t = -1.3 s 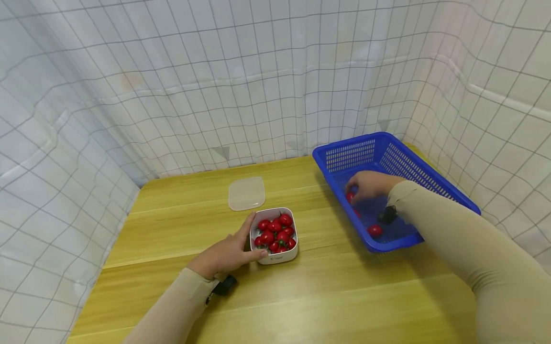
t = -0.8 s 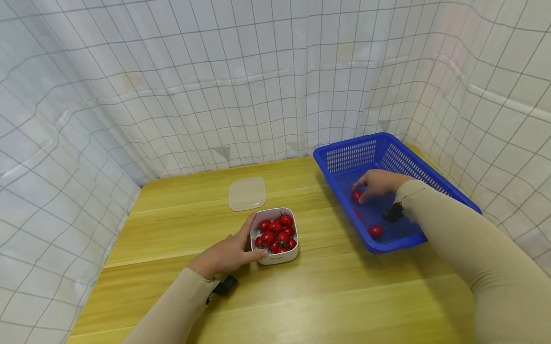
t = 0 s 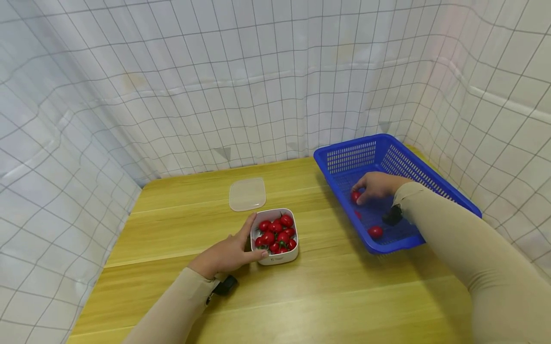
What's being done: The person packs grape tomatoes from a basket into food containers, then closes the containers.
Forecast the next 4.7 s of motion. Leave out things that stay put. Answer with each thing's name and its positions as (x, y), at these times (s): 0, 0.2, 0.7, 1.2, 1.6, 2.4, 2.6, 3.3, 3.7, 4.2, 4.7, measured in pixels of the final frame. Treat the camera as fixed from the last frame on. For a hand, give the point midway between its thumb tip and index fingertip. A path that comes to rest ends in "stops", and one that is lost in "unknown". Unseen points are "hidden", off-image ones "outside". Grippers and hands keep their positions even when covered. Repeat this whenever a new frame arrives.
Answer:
red grape tomato: (355, 196) (354, 196) (354, 195) (355, 186) (331, 172) (276, 220) (274, 225) hidden hidden hidden hidden
right hand: (346, 198) (346, 199) (344, 198) (344, 190) (319, 177) (268, 224) (265, 226) (325, 192) (354, 206) (365, 227) (367, 224)

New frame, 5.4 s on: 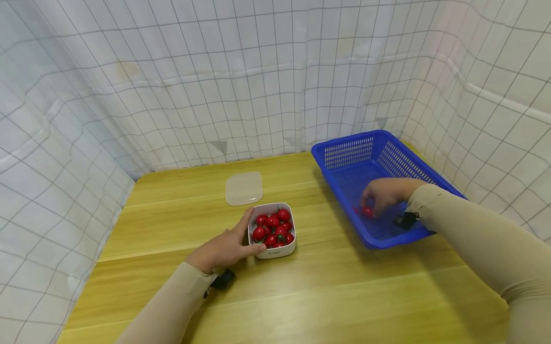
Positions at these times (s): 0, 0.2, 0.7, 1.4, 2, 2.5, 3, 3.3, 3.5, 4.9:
red grape tomato: (368, 212) (366, 209) (361, 204) (360, 205) (360, 204) (359, 205) (359, 204) (359, 204) (358, 205) (278, 201)
right hand: (361, 215) (360, 212) (353, 207) (352, 207) (352, 208) (352, 208) (352, 208) (352, 208) (352, 208) (271, 207)

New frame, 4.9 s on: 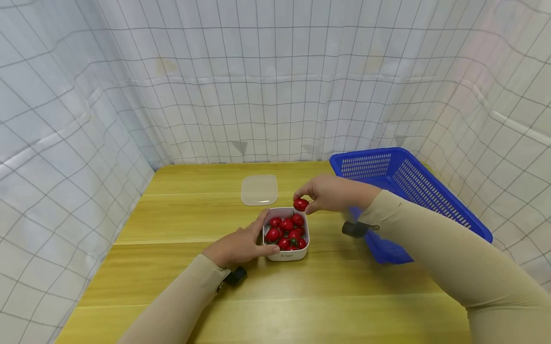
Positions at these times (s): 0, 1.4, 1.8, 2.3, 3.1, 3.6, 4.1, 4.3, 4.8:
right hand: (291, 209) (360, 218) (359, 224) (362, 222) stops

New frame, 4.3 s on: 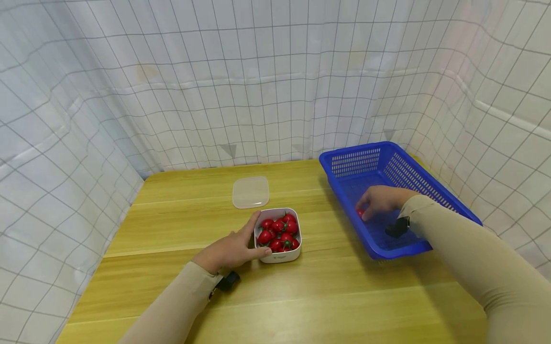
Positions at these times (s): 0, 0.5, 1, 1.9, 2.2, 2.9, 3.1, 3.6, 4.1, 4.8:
red grape tomato: (361, 212) (361, 213) (361, 212) (359, 187) (354, 177) (320, 180) (310, 187) (296, 198) (291, 203) (283, 214)
right hand: (350, 217) (351, 217) (351, 216) (348, 191) (341, 183) (309, 185) (299, 191) (286, 204) (281, 210) (272, 219)

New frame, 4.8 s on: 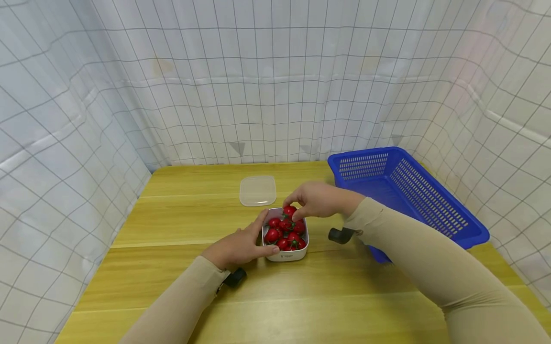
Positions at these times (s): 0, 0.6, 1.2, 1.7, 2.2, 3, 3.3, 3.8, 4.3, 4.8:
left hand: (265, 227) (266, 227) (265, 227) (266, 227) (253, 208) (234, 190) (232, 191) (234, 192) stops
right hand: (279, 217) (276, 223) (276, 220) (272, 210) (266, 191) (268, 187) (268, 186) (265, 188) (264, 193) (265, 194)

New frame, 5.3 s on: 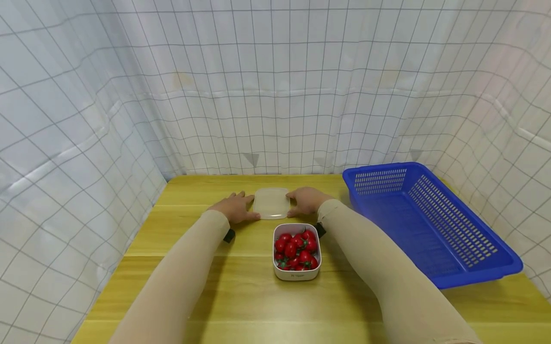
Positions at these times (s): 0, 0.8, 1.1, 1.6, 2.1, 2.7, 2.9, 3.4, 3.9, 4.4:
translucent plastic lid: (272, 204) (272, 202) (270, 199) (269, 192) (270, 180) (275, 179) (277, 182) (284, 193) (289, 201) (290, 207)
right hand: (277, 205) (278, 202) (277, 200) (276, 191) (277, 179) (284, 171) (287, 174) (295, 182) (301, 186) (301, 190)

